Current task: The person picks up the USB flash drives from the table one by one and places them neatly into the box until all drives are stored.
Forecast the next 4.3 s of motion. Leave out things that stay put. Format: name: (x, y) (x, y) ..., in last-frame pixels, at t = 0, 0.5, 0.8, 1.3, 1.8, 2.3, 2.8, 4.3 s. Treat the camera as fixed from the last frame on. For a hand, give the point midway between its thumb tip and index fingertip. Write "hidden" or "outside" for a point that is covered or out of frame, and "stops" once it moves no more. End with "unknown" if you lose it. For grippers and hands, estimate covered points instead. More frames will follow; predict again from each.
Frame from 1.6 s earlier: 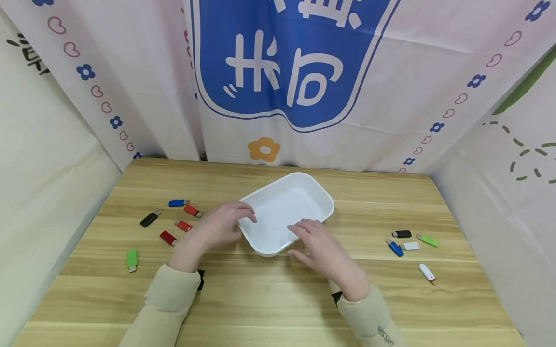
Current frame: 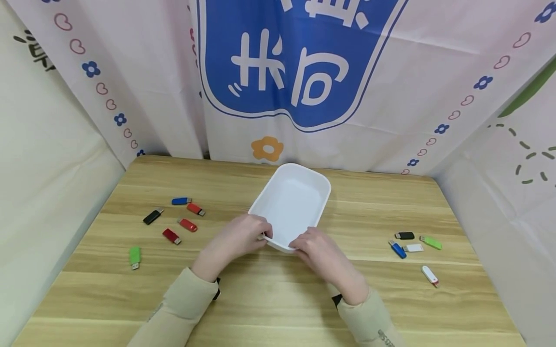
green USB flash drive: (135, 257) (135, 257) (135, 257) (135, 257) (135, 257) (135, 257) hidden (147, 258)
left hand: (259, 240) (264, 240) (266, 241) (268, 242) (269, 241) (238, 230) (170, 236) (145, 258)
right hand: (285, 251) (297, 246) stops

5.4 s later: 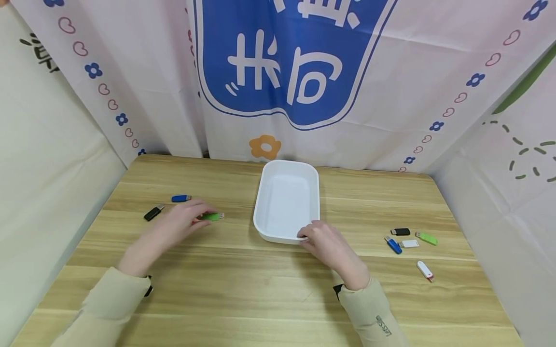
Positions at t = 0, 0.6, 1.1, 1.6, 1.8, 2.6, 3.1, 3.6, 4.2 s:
green USB flash drive: (213, 217) (245, 212) (268, 214) (275, 220) (277, 222) (275, 227) stops
left hand: (207, 217) (240, 213) (262, 216) (268, 222) (269, 225) (266, 227) (263, 224) stops

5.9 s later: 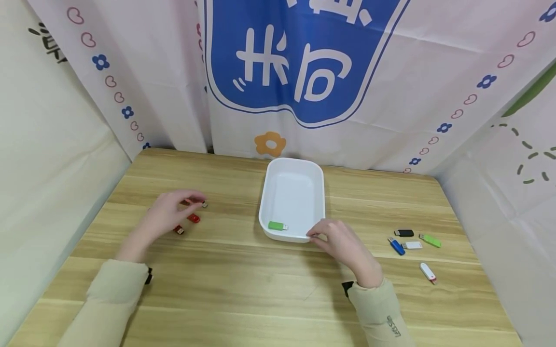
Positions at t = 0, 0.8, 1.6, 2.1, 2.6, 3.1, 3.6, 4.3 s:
dark red USB flash drive: (179, 229) (179, 229) (175, 227) (177, 228) (185, 219) (199, 206) (221, 200) (260, 202)
left hand: (198, 202) (168, 220) (168, 225) (169, 227) (176, 219) (188, 208) (210, 202) (248, 203)

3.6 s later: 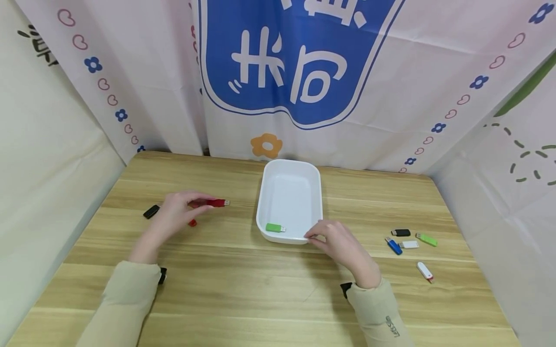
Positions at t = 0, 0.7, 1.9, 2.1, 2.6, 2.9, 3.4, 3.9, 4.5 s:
dark red USB flash drive: (218, 202) (257, 204) (294, 222) (296, 224) (299, 228) (299, 229) stops
left hand: (206, 205) (245, 206) (284, 223) (287, 224) (289, 228) stops

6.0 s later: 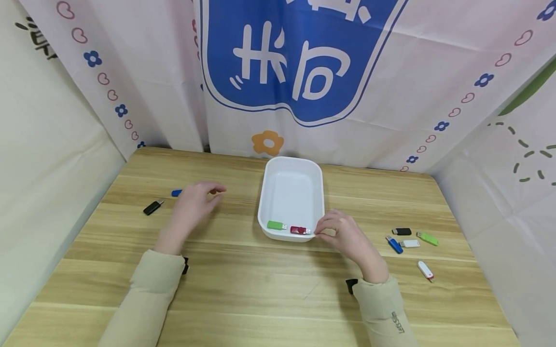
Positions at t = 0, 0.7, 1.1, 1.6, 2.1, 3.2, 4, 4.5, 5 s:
red USB flash drive with black collar: (196, 201) (196, 201) (196, 201) (197, 201) (199, 204) (227, 191) (262, 194) (279, 204) (282, 207)
left hand: (217, 193) (193, 199) (190, 200) (191, 202) (191, 204) (220, 191) (255, 196) (272, 206) (274, 209)

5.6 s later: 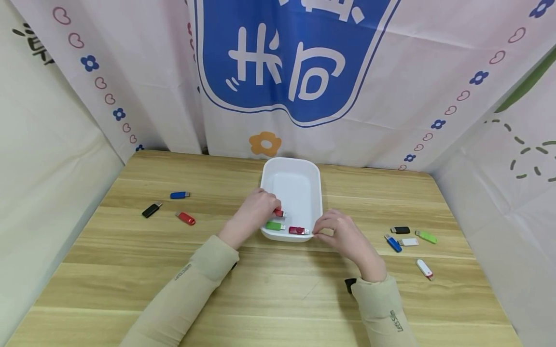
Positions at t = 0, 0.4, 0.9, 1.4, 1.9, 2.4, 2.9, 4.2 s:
left hand: (269, 214) (265, 214) (265, 212) (266, 212) (273, 211) (272, 206) (251, 200) (176, 217)

